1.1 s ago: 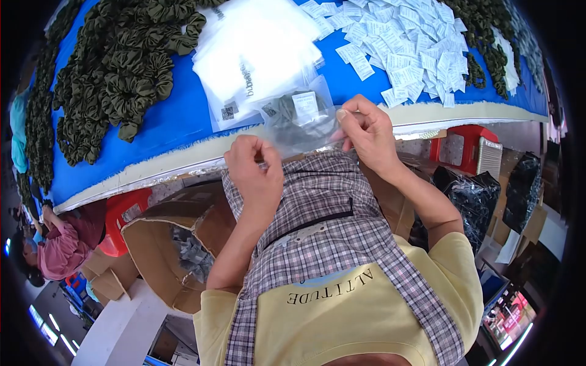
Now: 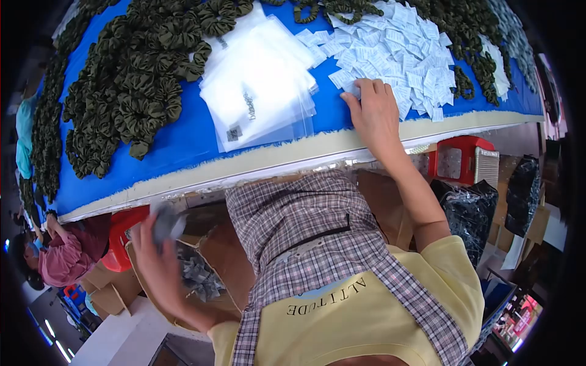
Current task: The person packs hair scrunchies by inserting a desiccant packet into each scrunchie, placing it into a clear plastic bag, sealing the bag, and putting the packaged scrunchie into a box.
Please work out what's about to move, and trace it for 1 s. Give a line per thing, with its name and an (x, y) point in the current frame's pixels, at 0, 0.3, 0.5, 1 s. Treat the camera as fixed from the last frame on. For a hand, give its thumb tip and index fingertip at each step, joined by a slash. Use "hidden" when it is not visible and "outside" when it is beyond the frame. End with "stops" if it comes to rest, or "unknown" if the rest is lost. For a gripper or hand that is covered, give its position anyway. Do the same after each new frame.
white desiccant packet: hidden hidden (353, 77) outside
olive green scrunchie: (140, 145) (140, 145) (140, 145) (136, 132)
left hand: (170, 242)/(154, 213) (150, 194)/(130, 175) (145, 111)/(120, 105) (141, 112)/(136, 122)
right hand: (350, 95)/(355, 89) (353, 90)/(357, 84) (352, 84)/(353, 81) outside

